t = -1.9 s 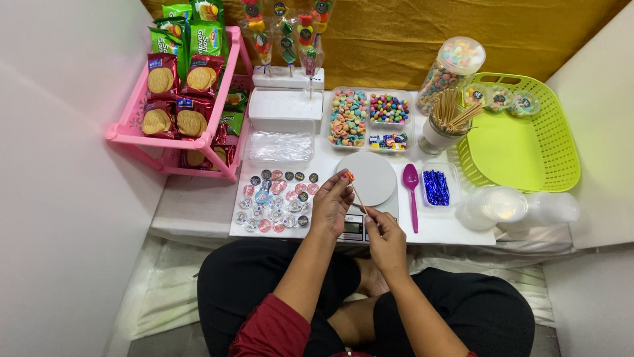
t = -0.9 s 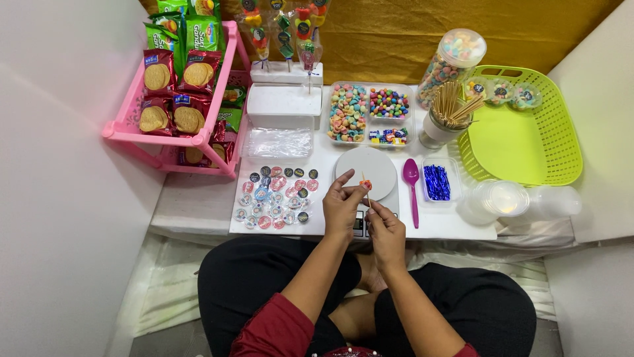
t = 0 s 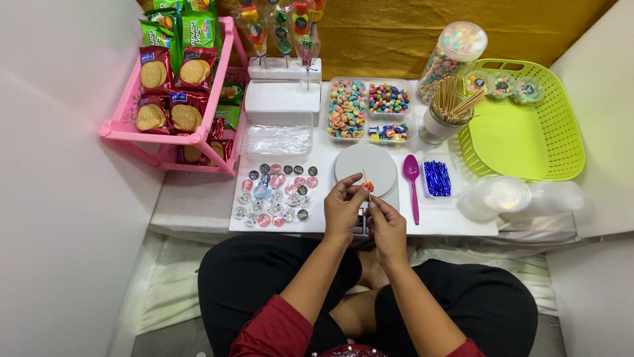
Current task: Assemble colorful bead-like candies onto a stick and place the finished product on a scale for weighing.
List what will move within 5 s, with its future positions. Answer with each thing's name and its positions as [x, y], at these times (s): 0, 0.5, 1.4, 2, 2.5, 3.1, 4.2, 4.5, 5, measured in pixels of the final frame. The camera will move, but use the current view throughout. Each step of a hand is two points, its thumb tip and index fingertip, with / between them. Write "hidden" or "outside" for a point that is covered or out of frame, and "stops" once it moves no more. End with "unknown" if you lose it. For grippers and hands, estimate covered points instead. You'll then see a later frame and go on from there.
wooden skewer: [369, 198] [373, 194] [384, 184] [400, 181] [390, 183] [363, 199] stops
orange wrapped candy: [368, 186] [372, 186] [384, 177] [399, 177] [389, 178] [362, 195] stops
blue wrapped candy: hidden hidden hidden hidden [374, 151] [359, 167] [366, 181] stops
left hand: [371, 186]/[361, 176] [372, 183]/[368, 179] [382, 141]/[384, 137] [399, 134]/[396, 130] [371, 150]/[375, 152] [357, 166]/[357, 166] [368, 179]/[366, 180] [362, 179]/[364, 180] [368, 177]/[365, 176]
right hand: [371, 204]/[368, 196] [378, 189]/[369, 200] [386, 179]/[381, 180] [402, 179]/[399, 180] [392, 179]/[388, 180] [365, 198]/[362, 196] [368, 197]/[364, 195] stops

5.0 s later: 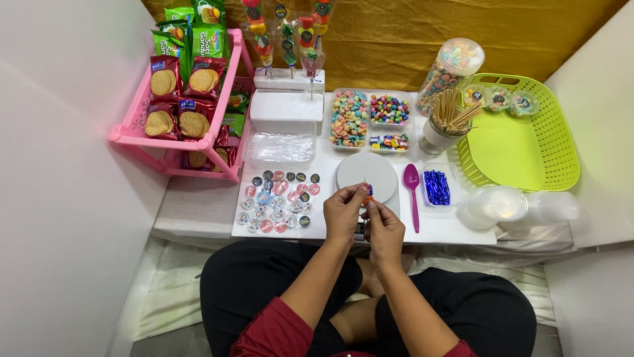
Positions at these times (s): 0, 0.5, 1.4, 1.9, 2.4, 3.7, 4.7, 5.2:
wooden skewer: [369, 204] [365, 201] [365, 205] [362, 207] [364, 207] [369, 198] [406, 185] [405, 186]
orange wrapped candy: [368, 200] [364, 197] [364, 202] [359, 204] [363, 204] [367, 195] [405, 182] [404, 182]
blue wrapped candy: [368, 189] [361, 183] [361, 192] [354, 195] [360, 194] [366, 185] [405, 172] [405, 173]
left hand: [370, 184]/[366, 184] [363, 181]/[363, 184] [359, 188]/[359, 184] [352, 178]/[353, 178] [356, 180]/[356, 180] [364, 179]/[361, 173] [401, 141]/[402, 140] [403, 136]/[406, 128]
right hand: [370, 202]/[366, 201] [364, 206]/[362, 203] [367, 206]/[363, 207] [362, 210]/[362, 206] [367, 207]/[363, 202] [368, 196]/[366, 197] [405, 184]/[403, 185] [404, 185]/[402, 185]

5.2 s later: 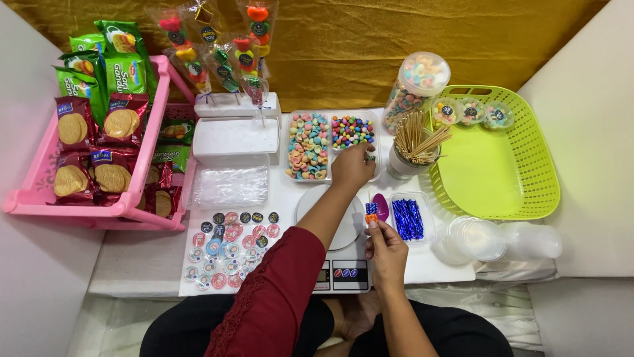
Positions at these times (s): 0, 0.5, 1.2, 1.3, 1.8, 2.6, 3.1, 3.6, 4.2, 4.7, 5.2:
wooden skewer: [372, 223] [348, 233] [321, 261] [321, 264] [324, 268] [324, 266] [325, 265] [327, 265] [327, 265] [331, 261] [332, 260]
orange wrapped candy: [371, 218] [347, 229] [318, 256] [319, 259] [321, 263] [321, 262] [323, 260] [325, 260] [326, 261] [329, 256] [329, 254]
blue wrapped candy: [371, 208] [346, 218] [314, 247] [315, 249] [318, 252] [317, 251] [320, 250] [322, 250] [323, 250] [327, 246] [327, 244]
green wrapped candy: [369, 156] [331, 192] [304, 222] [304, 225] [306, 227] [310, 229] [313, 228] [316, 229] [316, 231] [324, 233] [325, 229]
left hand: [369, 162]/[372, 152] [327, 193]/[323, 191] [303, 227]/[302, 212] [302, 229]/[301, 214] [307, 232]/[304, 217] [305, 232]/[305, 208] [309, 231]/[303, 207] [315, 234]/[308, 213] [317, 230]/[318, 225] [328, 233]/[327, 230] [327, 231]/[328, 227]
right hand: [371, 222]/[369, 221] [348, 234]/[347, 230] [318, 262]/[318, 258] [319, 265]/[319, 259] [321, 267]/[321, 262] [322, 266]/[322, 261] [324, 266]/[324, 261] [326, 266]/[326, 260] [327, 265]/[326, 260] [328, 262]/[328, 258] [331, 258]/[329, 254]

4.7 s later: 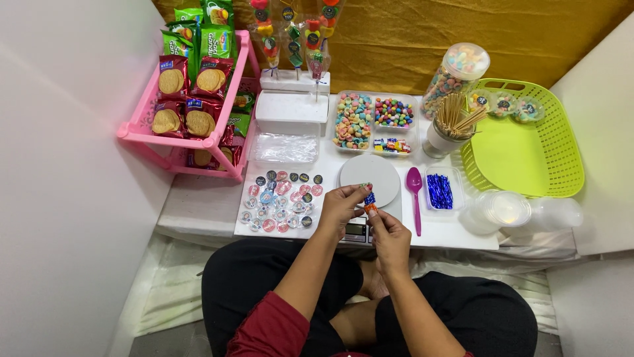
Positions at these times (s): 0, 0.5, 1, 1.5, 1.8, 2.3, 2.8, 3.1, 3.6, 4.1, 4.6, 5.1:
wooden skewer: [372, 211] [373, 212] [373, 210] [376, 208] [377, 204] [377, 186] [378, 183] stops
orange wrapped candy: [371, 207] [371, 207] [373, 205] [373, 202] [372, 200] [371, 184] [371, 181] stops
blue wrapped candy: [369, 198] [370, 198] [370, 197] [370, 195] [366, 193] [363, 180] stops
green wrapped candy: [368, 187] [368, 187] [367, 187] [367, 185] [359, 186] [356, 177] stops
left hand: [373, 186]/[369, 188] [370, 186]/[369, 186] [372, 193]/[367, 185] [363, 188]/[356, 174] [353, 183]/[358, 178] [349, 176]/[350, 171] [350, 179]/[350, 166] [352, 179]/[353, 169] [353, 181]/[354, 171] [353, 181]/[356, 173] [354, 182]/[355, 168] [351, 189]/[346, 168]
right hand: [371, 211]/[369, 209] [372, 209]/[370, 208] [373, 208]/[371, 207] [374, 204]/[374, 205] [373, 201]/[373, 202] [373, 185]/[373, 178] [375, 189]/[375, 173] [377, 185]/[376, 174] [377, 184]/[376, 174] [375, 183]/[375, 174] [376, 186]/[377, 174] [391, 186]/[392, 173]

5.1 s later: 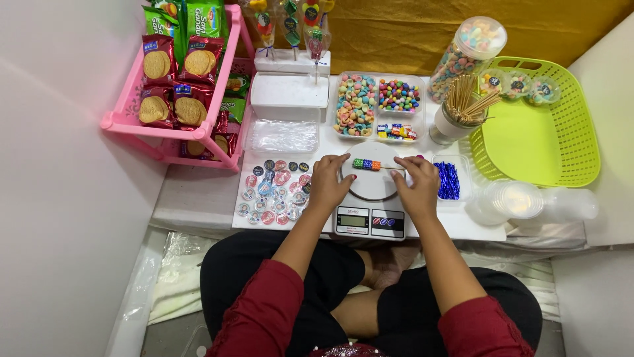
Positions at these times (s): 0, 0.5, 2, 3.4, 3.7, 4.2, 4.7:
left hand: [352, 177]/[347, 155] [349, 202]/[340, 174] [344, 191]/[338, 174] [345, 189]/[338, 176] [344, 190]/[337, 177] [341, 192]/[340, 178] [341, 204]/[339, 180]
right hand: [394, 174]/[395, 160] [380, 218]/[402, 190] [376, 220]/[409, 180] stops

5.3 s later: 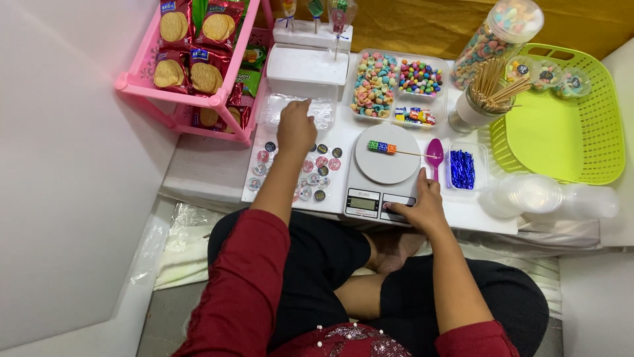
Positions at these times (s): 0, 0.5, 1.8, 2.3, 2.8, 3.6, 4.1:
small clear plastic bag: hidden [295, 111] [393, 179] [393, 183] [394, 191] [393, 170] [365, 158]
left hand: [309, 119]/[309, 102] [296, 119]/[301, 117] [390, 173]/[386, 170] [382, 175]/[380, 174] [392, 182]/[388, 180] [364, 157]/[367, 174] [354, 169]/[360, 167]
right hand: [389, 207]/[425, 169] [388, 206]/[423, 168] [399, 175]/[402, 172] [404, 183]/[408, 180] [397, 186]/[403, 179] [417, 177]/[425, 173] [422, 162]/[417, 151]

